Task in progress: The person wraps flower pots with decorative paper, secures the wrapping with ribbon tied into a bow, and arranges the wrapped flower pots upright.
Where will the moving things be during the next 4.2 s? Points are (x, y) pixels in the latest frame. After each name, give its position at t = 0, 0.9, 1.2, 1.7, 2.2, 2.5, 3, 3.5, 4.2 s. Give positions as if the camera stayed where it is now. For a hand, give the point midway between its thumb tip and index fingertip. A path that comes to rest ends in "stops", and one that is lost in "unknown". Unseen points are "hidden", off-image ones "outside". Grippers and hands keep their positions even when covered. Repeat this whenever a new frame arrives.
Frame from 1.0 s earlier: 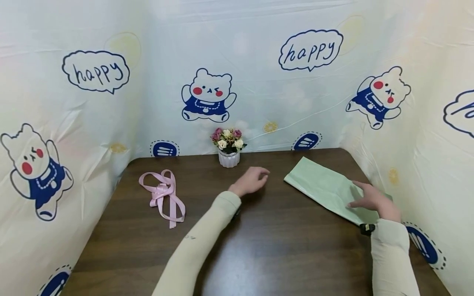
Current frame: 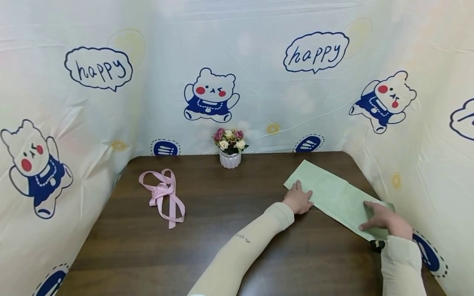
green and beige wrapping paper: (338, 199) (315, 197) (306, 198) (293, 201) (284, 203) (274, 205) (266, 209) (256, 212) (254, 215)
left hand: (306, 198) (283, 189) (275, 185) (268, 185) (260, 189) (253, 187) (247, 188) (242, 188) (240, 188)
right hand: (356, 215) (330, 214) (317, 218) (299, 228) (282, 234) (279, 237) (267, 245) (251, 253) (265, 215)

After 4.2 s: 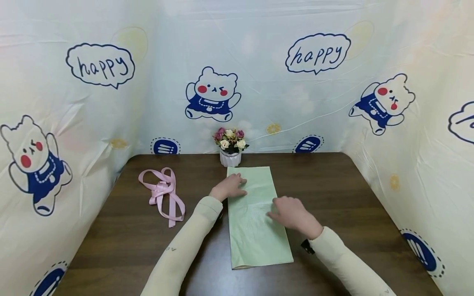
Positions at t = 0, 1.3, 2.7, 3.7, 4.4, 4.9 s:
green and beige wrapping paper: (256, 214) (259, 216) (256, 220) (242, 219) stops
left hand: (240, 187) (243, 182) (223, 189) (184, 206) (207, 210) (206, 209)
right hand: (265, 214) (266, 191) (253, 210) (264, 210) unknown

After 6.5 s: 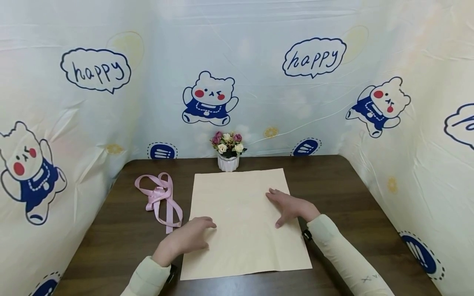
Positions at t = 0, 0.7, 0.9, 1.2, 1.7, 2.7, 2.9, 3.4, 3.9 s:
left hand: (204, 239) (210, 247) (210, 246) (210, 246) (211, 245) (210, 245) (210, 245) (211, 245) (212, 241)

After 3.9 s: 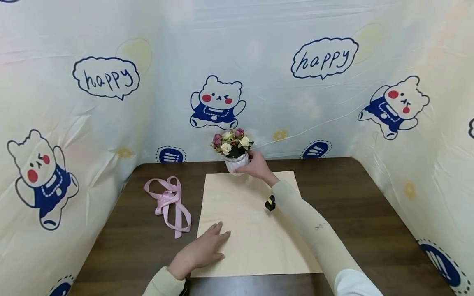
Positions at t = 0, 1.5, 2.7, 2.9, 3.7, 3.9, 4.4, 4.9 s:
small white pot with flowers: (234, 152) (227, 186) (225, 204) (223, 206) (227, 205) (227, 205) (227, 205) (234, 207)
left hand: (220, 246) (221, 247) (219, 249) (219, 249) (220, 248) (220, 248) (220, 248) (234, 205)
right hand: (231, 163) (231, 194) (230, 207) (229, 208) (232, 208) stops

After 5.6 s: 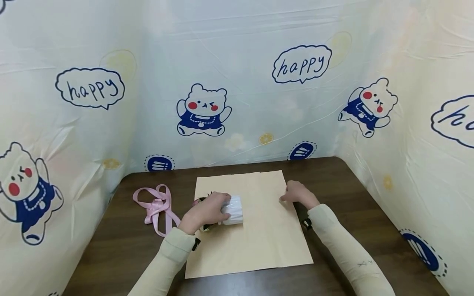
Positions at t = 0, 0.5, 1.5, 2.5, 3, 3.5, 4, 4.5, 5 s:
green and beige wrapping paper: (246, 221) (246, 221) (247, 220) (248, 220) (248, 220) (245, 224) (239, 223) stops
small white pot with flowers: (224, 210) (224, 208) (224, 205) (225, 205) (227, 204) (232, 203) (230, 204) (229, 204) (212, 207)
left hand: (224, 210) (224, 208) (223, 209) (222, 208) (228, 206) (233, 205) (233, 206) (234, 202) (223, 203)
right hand: (277, 198) (280, 203) (283, 205) (270, 192) (259, 185) (248, 184) (235, 185) (233, 185) (227, 188)

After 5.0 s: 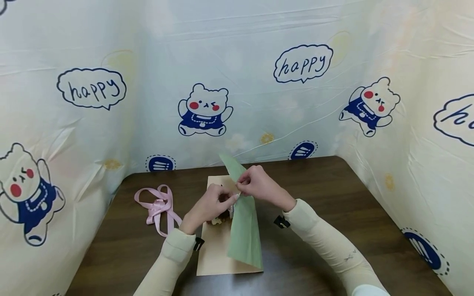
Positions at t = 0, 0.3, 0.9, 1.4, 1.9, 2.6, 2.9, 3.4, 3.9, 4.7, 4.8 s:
small white pot with flowers: (224, 210) (224, 210) (224, 210) (224, 210) (212, 203) (213, 203) (212, 202) (213, 199) (215, 202) (219, 197) (219, 197)
left hand: (226, 203) (223, 205) (213, 211) (211, 219) (210, 223) (211, 222) (212, 221) (212, 217) (216, 214) (231, 202) (231, 202)
right hand: (229, 188) (224, 191) (224, 184) (231, 194) (227, 200) (228, 201) (228, 207) (230, 208) (228, 205) stops

